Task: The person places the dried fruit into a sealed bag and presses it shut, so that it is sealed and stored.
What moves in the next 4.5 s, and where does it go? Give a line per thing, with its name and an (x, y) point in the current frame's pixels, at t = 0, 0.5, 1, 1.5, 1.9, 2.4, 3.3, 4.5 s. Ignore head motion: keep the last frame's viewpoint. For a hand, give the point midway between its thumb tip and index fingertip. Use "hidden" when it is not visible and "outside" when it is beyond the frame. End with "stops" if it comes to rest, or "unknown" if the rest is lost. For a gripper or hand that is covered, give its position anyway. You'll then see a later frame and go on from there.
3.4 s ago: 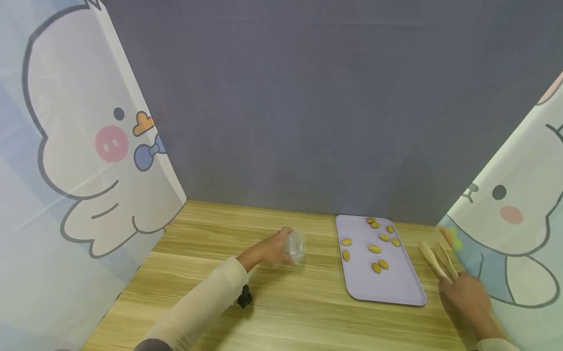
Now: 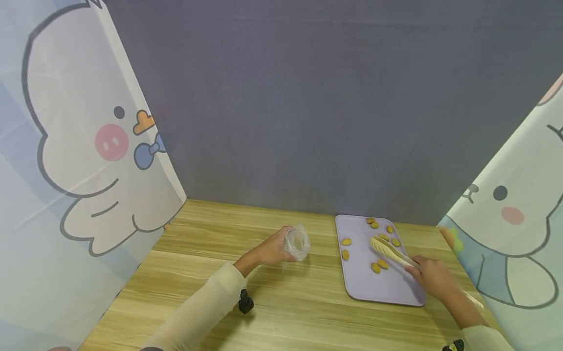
cream plastic tongs: (416, 266) (413, 261) (403, 257) (389, 254) (378, 251) (364, 249) (352, 250) (374, 254)
right hand: (414, 270) (411, 266) (400, 261) (387, 257) (374, 256) (359, 254) (345, 253) (371, 256)

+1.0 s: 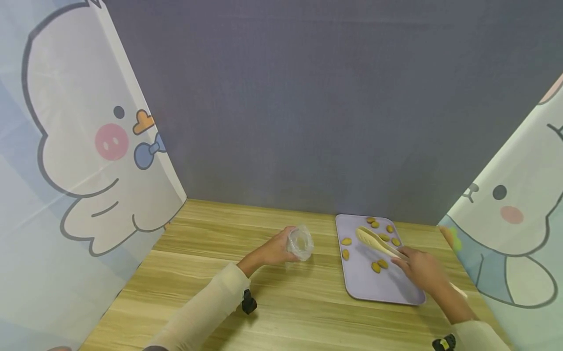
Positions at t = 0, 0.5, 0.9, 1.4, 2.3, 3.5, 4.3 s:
cream plastic tongs: (403, 256) (389, 254) (379, 251) (364, 249) (352, 250) (374, 254) (391, 263)
right hand: (400, 260) (387, 257) (375, 256) (359, 254) (346, 253) (371, 256) (387, 267)

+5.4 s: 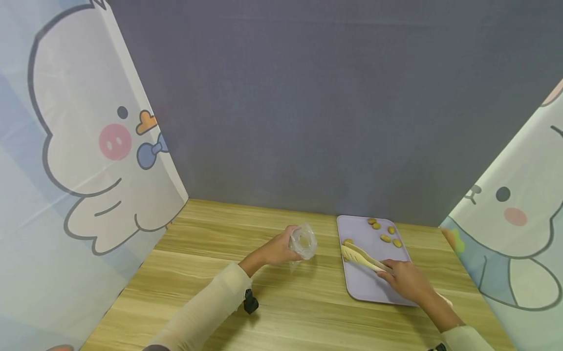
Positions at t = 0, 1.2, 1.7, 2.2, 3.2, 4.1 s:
cream plastic tongs: (389, 271) (391, 264) (389, 257) (385, 246) (366, 242) (358, 242)
right hand: (381, 275) (385, 269) (385, 259) (381, 249) (360, 247) (353, 247)

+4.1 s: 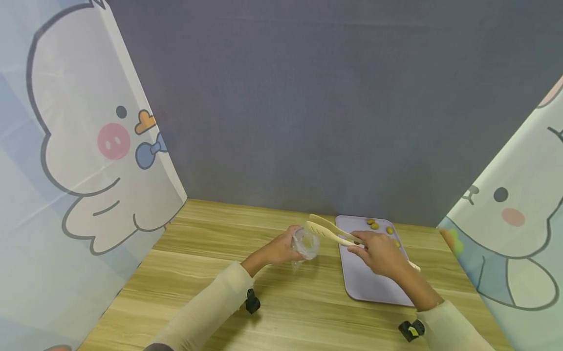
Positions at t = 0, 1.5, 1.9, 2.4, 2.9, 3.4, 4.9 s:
cream plastic tongs: (357, 242) (400, 260) (409, 265) (419, 276) (422, 282) (423, 282) (418, 276)
right hand: (352, 247) (397, 264) (407, 270) (415, 278) (420, 284) (420, 286) (414, 277)

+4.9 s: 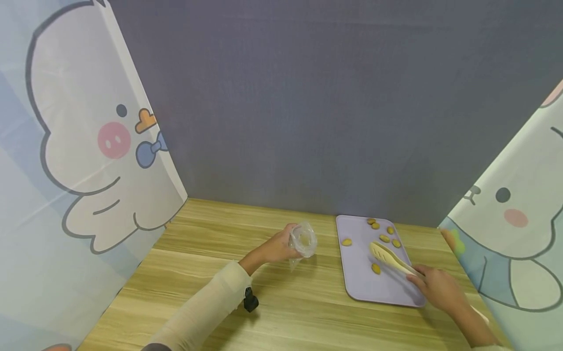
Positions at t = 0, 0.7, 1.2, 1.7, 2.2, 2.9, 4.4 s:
cream plastic tongs: (419, 276) (408, 267) (401, 261) (388, 254) (376, 250) (359, 245) (375, 252)
right hand: (415, 277) (406, 270) (397, 263) (384, 258) (371, 253) (352, 251) (370, 256)

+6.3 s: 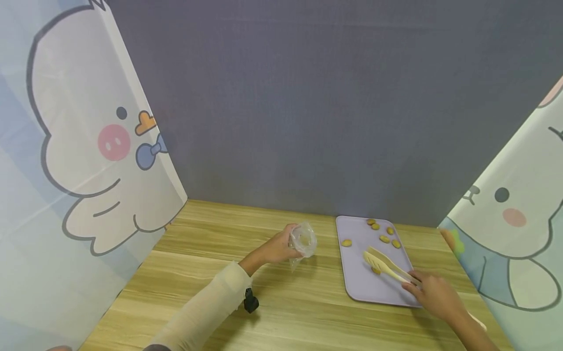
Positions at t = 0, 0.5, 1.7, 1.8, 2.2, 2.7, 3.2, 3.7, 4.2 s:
cream plastic tongs: (413, 283) (416, 286) (417, 286) (416, 284) (410, 279) (401, 270) (393, 263) (387, 257) (379, 252)
right hand: (411, 286) (413, 289) (414, 287) (413, 286) (405, 281) (397, 274) (388, 266) (383, 260) (373, 254)

